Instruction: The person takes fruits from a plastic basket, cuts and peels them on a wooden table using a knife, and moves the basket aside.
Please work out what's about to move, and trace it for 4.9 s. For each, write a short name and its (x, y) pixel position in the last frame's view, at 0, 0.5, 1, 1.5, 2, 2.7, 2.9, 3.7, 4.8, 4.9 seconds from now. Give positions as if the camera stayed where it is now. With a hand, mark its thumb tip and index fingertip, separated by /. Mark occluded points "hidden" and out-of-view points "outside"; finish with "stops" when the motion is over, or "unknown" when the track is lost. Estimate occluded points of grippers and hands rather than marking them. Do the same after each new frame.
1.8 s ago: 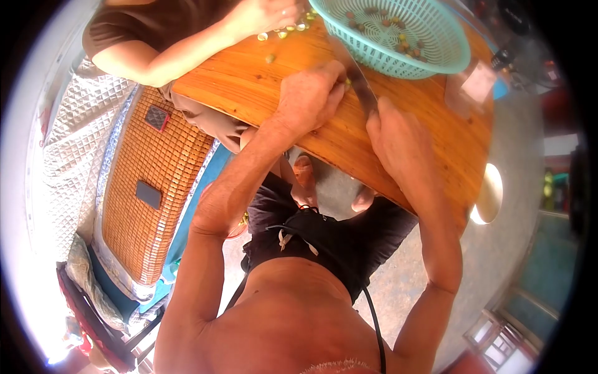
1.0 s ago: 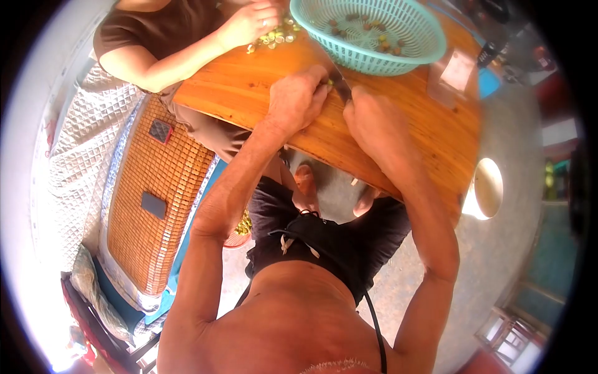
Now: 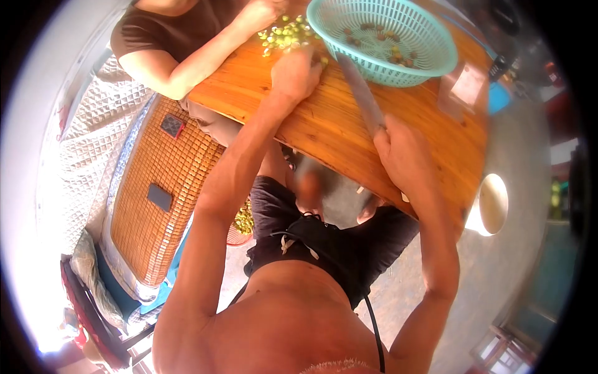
large kitchen knife: (370, 110) (369, 111) (365, 110) (349, 114) (338, 101) (334, 95) (361, 117) (370, 140) stops
handful of small green and brown fruits: hidden hidden hidden hidden hidden hidden hidden (406, 46) (399, 54) (394, 50)
left hand: (324, 62)/(315, 58) (330, 80)/(313, 71) (322, 98)/(319, 89) (322, 97)/(320, 88) (324, 96)/(321, 89) (323, 95)/(321, 91) (321, 89)/(320, 84) (342, 7)/outside (398, 50)/(400, 47) (397, 51)/(398, 48)
right hand: (381, 127)/(387, 133) (378, 129)/(385, 133) (377, 131)/(386, 132) (362, 130)/(371, 136) (352, 120)/(360, 123) (345, 114)/(351, 115) (376, 131)/(384, 136) (396, 160)/(409, 163) stops

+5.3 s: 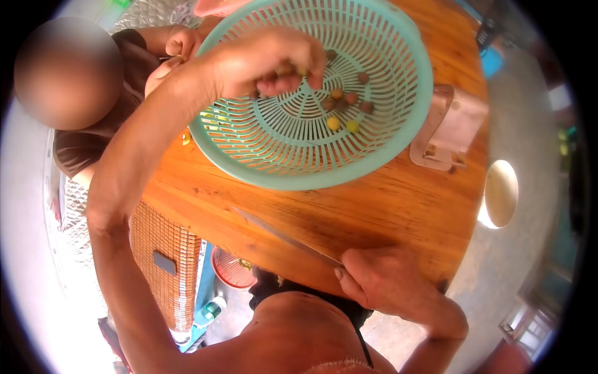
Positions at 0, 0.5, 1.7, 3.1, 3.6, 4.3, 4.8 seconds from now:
handful of small green and brown fruits: (290, 71) (332, 119) (339, 102) (313, 97) (301, 88) (300, 68) hidden
left hand: (313, 51)/(315, 62) (330, 129)/(335, 109) (335, 112)/(337, 94) (325, 116)/(318, 112) (309, 103)/(306, 95) (323, 54)/(320, 68) (333, 84)/(326, 77)

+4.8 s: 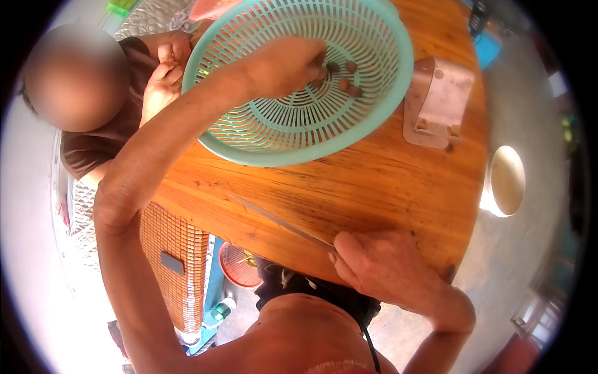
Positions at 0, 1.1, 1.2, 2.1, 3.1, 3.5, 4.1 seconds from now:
large kitchen knife: (301, 233) (308, 226) (314, 220) (269, 198) (257, 188) (252, 186) (292, 201)
handful of small green and brown fruits: hidden (161, 153) (175, 186) (235, 180) (238, 178) (238, 176) (223, 141)
left hand: (323, 72)/(316, 66) (158, 122)/(194, 126) (173, 162)/(194, 163) (243, 183)/(239, 173) (244, 179)/(237, 171) (244, 178)/(238, 170) (230, 139)/(227, 131)
right hand: (337, 254)/(355, 257) (337, 248)/(353, 247) (342, 245)/(355, 242) (285, 214)/(298, 209) (280, 210)/(286, 207) (274, 209)/(282, 204) (312, 224)/(326, 223)

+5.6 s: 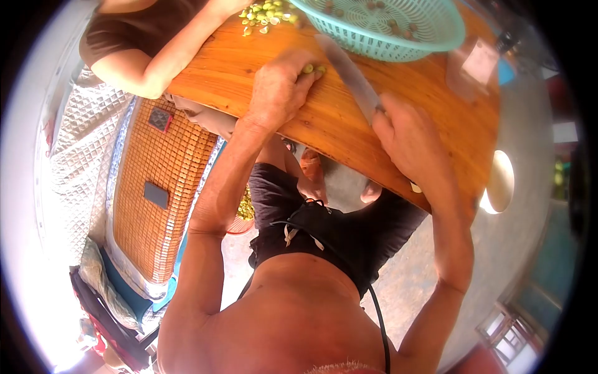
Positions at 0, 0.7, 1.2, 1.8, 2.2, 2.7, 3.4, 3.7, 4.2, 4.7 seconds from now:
large kitchen knife: (363, 93) (351, 96) (333, 76) (341, 80) (376, 98) (373, 98) (356, 94) (351, 94) (340, 90) (330, 77)
left hand: (318, 73)/(316, 62) (316, 74)/(313, 65) (316, 74)/(316, 68) (316, 70)/(314, 61) (315, 35)/(309, 22) (330, 75)/(322, 53) (315, 75)/(314, 63) stops
right hand: (381, 109)/(387, 116) (370, 118)/(381, 122) (354, 107)/(360, 105) (353, 102)/(363, 103) (395, 118)/(402, 126) (391, 118)/(400, 122) (374, 112)/(383, 116) (370, 112)/(380, 117) (358, 113)/(370, 118) (348, 99)/(355, 101)

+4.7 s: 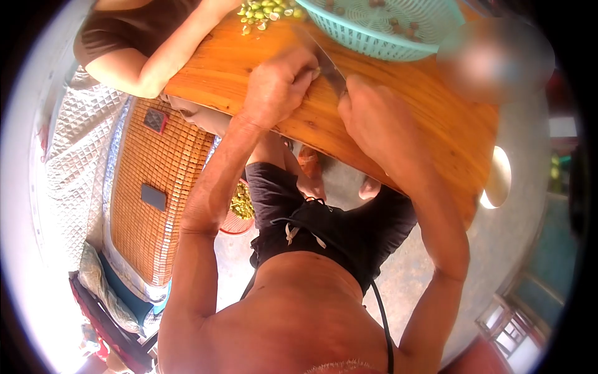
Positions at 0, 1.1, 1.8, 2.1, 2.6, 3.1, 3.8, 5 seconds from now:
large kitchen knife: (333, 77) (362, 91) (354, 96) (350, 94) (341, 83) (339, 79) (343, 97) (318, 86)
small green fruit: hidden (293, 71) (319, 69) (318, 70) (318, 70) (317, 66) hidden hidden
left hand: (314, 73)/(313, 65) (286, 79)/(283, 68) (313, 74)/(310, 66) (312, 73)/(309, 65) (313, 73)/(310, 64) (314, 69)/(307, 60) (296, 76)/(299, 68) (293, 76)/(292, 70)
right hand: (351, 99)/(358, 100) (378, 112)/(386, 118) (374, 115)/(380, 119) (371, 115)/(379, 119) (357, 101)/(367, 107) (357, 99)/(364, 102) (361, 118)/(372, 122) (331, 106)/(344, 110)

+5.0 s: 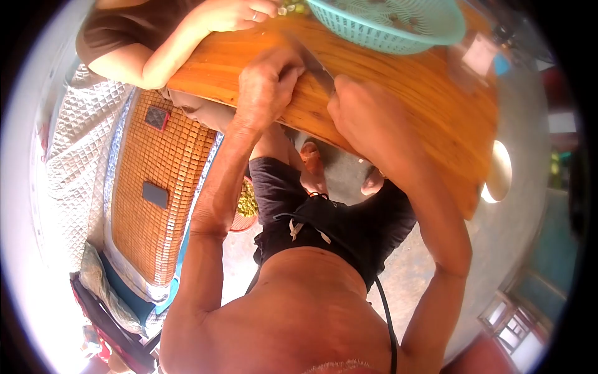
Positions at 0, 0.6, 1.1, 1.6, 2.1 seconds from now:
large kitchen knife: (323, 78) (440, 127) (447, 127) (455, 128) (463, 129)
turquoise plastic basket: (385, 16) (385, 16) (385, 16) outside outside
left hand: (297, 69)/(296, 63) (314, 29)/(312, 22) (309, 30)/(302, 23) (308, 36)/(304, 30) (310, 37)/(305, 31)
right hand: (336, 97)/(348, 101) (444, 144)/(453, 136) (444, 88)/(462, 49) (410, 36)/(422, 25) (486, 22)/(489, 13)

